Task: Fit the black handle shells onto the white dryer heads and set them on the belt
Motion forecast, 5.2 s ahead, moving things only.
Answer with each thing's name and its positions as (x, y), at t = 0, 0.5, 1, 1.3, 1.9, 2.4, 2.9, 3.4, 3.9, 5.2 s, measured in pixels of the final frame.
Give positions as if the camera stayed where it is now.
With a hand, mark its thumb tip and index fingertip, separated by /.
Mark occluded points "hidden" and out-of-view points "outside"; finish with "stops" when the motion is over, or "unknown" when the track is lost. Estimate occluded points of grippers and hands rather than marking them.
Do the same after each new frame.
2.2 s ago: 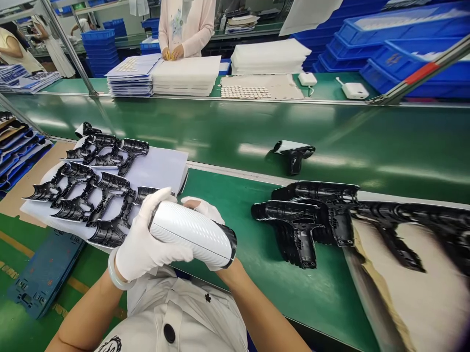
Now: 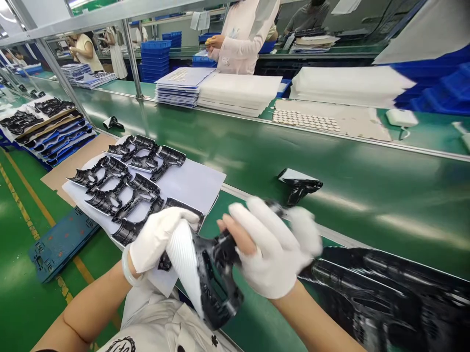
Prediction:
white and black dryer housing: (209, 266) (244, 157) (222, 152) (203, 150) stops
black and white dryer half shell: (169, 159) (169, 159) (169, 159) (169, 156) (178, 152) (190, 178) (123, 192) (114, 171) (115, 157) (217, 262)
black and white dryer half shell: (145, 162) (145, 162) (145, 162) (145, 162) (104, 170) (106, 179) (122, 189) (122, 182) (125, 176) (215, 245)
left hand: (191, 215)/(200, 220) (144, 195)/(148, 196) (132, 168)/(137, 167) (138, 166)/(140, 167) (105, 167)/(103, 157) (107, 172)/(104, 164) (124, 200)/(129, 179) (110, 167)/(142, 166) (125, 161)/(144, 163) (197, 259)/(194, 203)

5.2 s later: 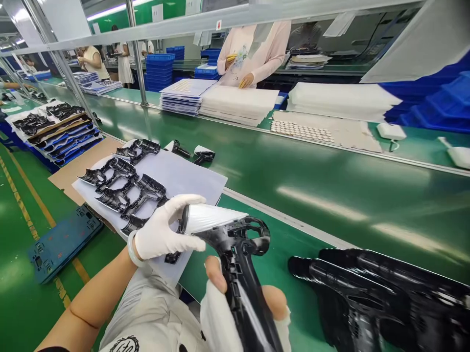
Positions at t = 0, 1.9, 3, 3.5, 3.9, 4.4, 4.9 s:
black and white dryer half shell: (228, 240) (229, 229) (249, 239) (250, 240) (250, 244) (247, 250) (254, 248)
black and white dryer half shell: (222, 235) (223, 228) (241, 252) (242, 253) (241, 255) (236, 259) (242, 256)
left hand: (206, 247)/(202, 200) (205, 211)/(207, 184) (232, 274)/(218, 197) (235, 278)/(219, 199) (237, 284)/(220, 201) (237, 285)/(225, 202) (241, 289)/(228, 202)
right hand: (275, 287)/(221, 288) (227, 282)/(199, 269) unknown

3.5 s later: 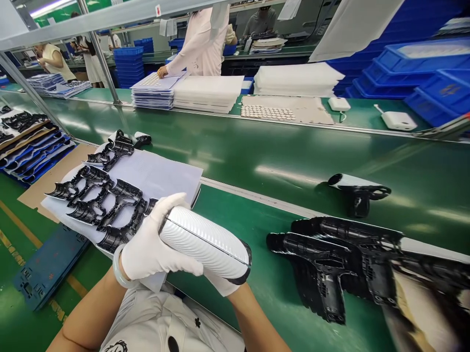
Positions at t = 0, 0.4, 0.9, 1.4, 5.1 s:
black and white dryer half shell: (207, 238) (208, 242) (211, 245) (212, 245) (153, 150)
black and white dryer half shell: (203, 251) (202, 253) (204, 256) (203, 255) (153, 150)
black and white dryer half shell: (123, 148) (123, 148) (123, 148) (123, 148) (141, 154)
black and white dryer half shell: (101, 156) (101, 156) (101, 156) (101, 156) (68, 171)
left hand: (201, 277)/(185, 196) (203, 282)/(187, 198) (203, 283)/(190, 198) (205, 288)/(192, 198) (69, 175)/(50, 170)

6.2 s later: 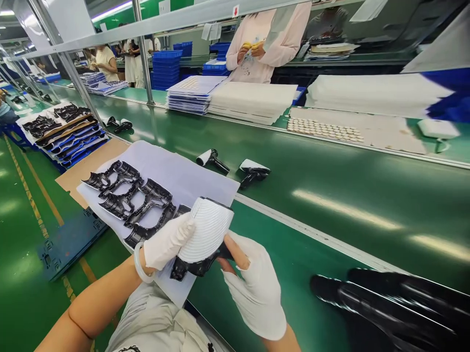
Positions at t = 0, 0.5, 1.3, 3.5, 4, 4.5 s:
black and white dryer half shell: (208, 235) (225, 232) (208, 244) (305, 283) (293, 288) (276, 282)
black and white dryer half shell: (191, 244) (215, 236) (200, 250) (301, 298) (285, 300) (266, 289)
left hand: (199, 218)/(219, 215) (196, 213)/(216, 218) (217, 272)/(206, 208) (242, 303)/(222, 214) (239, 311)/(223, 218) (257, 312)/(216, 206)
right hand: (227, 249)/(223, 231) (216, 252)/(203, 235) (246, 265)/(212, 290) unknown

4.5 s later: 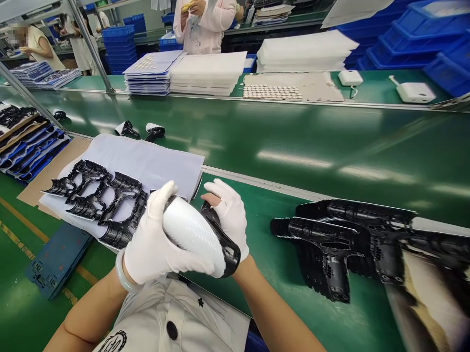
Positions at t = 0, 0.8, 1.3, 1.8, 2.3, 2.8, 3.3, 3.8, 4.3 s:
black and white dryer half shell: (204, 235) (195, 234) (183, 228) (172, 215) (229, 144) (228, 151) (204, 147) stops
black and white dryer half shell: (197, 243) (188, 242) (178, 235) (169, 220) (229, 144) (228, 151) (204, 147) stops
black and white dryer half shell: (119, 232) (119, 232) (119, 232) (119, 232) (119, 232) (119, 232) (90, 236) (113, 219) (150, 216)
black and white dryer half shell: (153, 197) (153, 197) (153, 197) (153, 197) (153, 197) (153, 197) (162, 211) (194, 193) (182, 213)
left hand: (212, 264)/(173, 183) (201, 264)/(178, 187) (189, 230)/(173, 185) (148, 184)/(163, 187) (93, 201)/(100, 201) (123, 242)/(127, 242) (89, 231)/(79, 248) (111, 207)/(119, 206) (147, 205)/(165, 210)
right hand: (207, 198)/(199, 203) (216, 188)/(213, 188) (195, 197)/(196, 193) (191, 190)/(188, 182) (234, 143)/(238, 143) (234, 147)/(236, 148) (171, 226)/(187, 241) (210, 204)/(205, 209) (200, 226)/(193, 206)

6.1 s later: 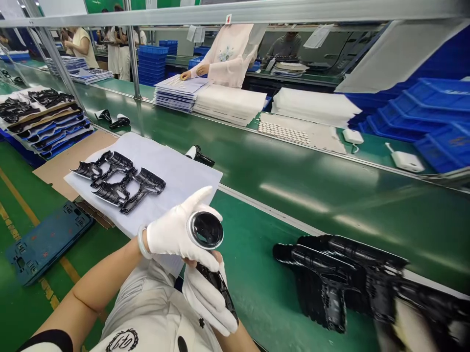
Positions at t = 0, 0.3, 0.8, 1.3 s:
black and white dryer half shell: (204, 244) (195, 246) (209, 242) (212, 237)
left hand: (222, 275)/(212, 186) (214, 273)/(213, 201) (188, 237)/(191, 204) (179, 199)/(190, 199)
right hand: (204, 249)/(179, 273) (208, 243)/(188, 270) (226, 272)/(197, 282) (235, 258)/(208, 275)

